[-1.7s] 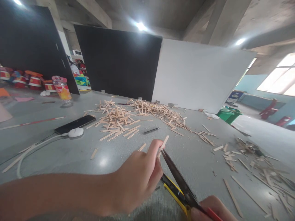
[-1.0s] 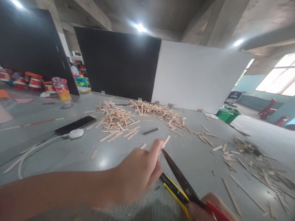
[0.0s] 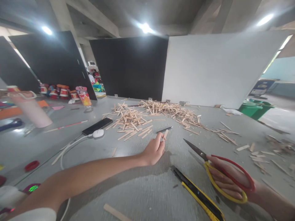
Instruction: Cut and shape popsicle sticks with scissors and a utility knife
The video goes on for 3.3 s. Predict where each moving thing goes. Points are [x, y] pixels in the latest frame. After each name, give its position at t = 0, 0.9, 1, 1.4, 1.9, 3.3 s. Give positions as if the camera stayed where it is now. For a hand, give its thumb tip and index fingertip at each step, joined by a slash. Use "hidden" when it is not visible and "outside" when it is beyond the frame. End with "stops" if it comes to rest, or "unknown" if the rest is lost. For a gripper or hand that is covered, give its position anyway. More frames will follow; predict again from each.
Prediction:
wooden popsicle stick: [165, 136] [166, 136] [166, 136] [164, 134] [167, 137] [175, 131]
left hand: [164, 141]/[166, 143] [166, 141]/[167, 143] [166, 142]/[167, 142] [166, 141]/[168, 139] [167, 144]/[170, 145] [180, 138]/[180, 140]
right hand: [204, 155]/[223, 178] [204, 156]/[219, 174] stops

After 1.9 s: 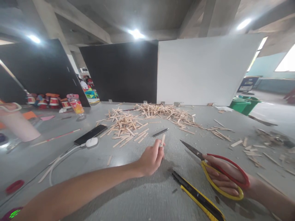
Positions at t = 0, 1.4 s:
wooden popsicle stick: [163, 141] [169, 134]
left hand: [164, 148]/[166, 148] [173, 142]/[174, 143]

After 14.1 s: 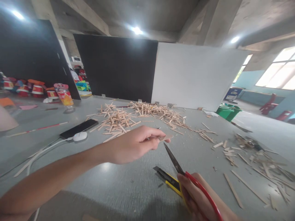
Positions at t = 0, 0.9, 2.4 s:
left hand: [162, 142]/[169, 146] [164, 142]/[169, 151] [165, 137]/[163, 154]

